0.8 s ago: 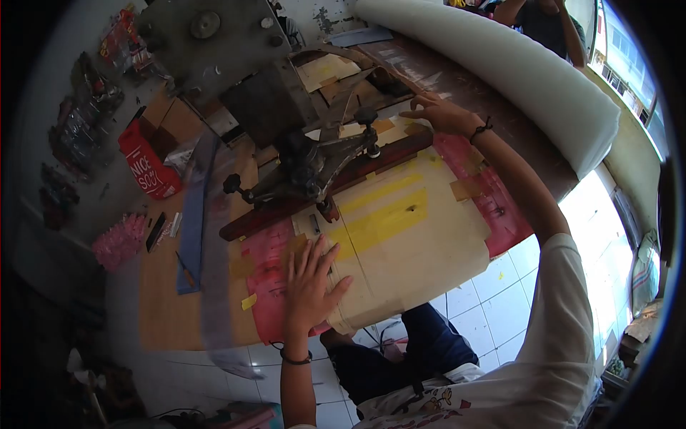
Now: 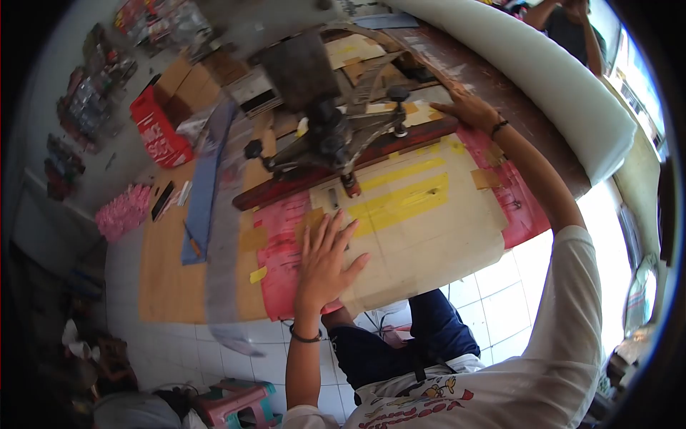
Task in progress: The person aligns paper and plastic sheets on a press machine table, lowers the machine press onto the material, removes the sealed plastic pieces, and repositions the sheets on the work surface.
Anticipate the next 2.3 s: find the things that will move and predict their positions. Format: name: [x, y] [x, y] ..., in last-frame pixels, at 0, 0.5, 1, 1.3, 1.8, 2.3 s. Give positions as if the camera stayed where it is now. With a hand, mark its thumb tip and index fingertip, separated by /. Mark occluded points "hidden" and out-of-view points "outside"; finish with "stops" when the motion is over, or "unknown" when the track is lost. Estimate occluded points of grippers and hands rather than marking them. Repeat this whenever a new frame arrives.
long clear plastic strip: [225, 220] [225, 220] [225, 220] [225, 220] [225, 220] [232, 189]
left hand: [366, 257]/[353, 221] [368, 256]/[351, 221] [275, 281]/[246, 260] [273, 297]/[239, 270] [271, 279]/[257, 263] [261, 159]/[262, 150]
right hand: [456, 107]/[431, 104] [449, 145]/[437, 139] [376, 254]/[365, 226] unknown

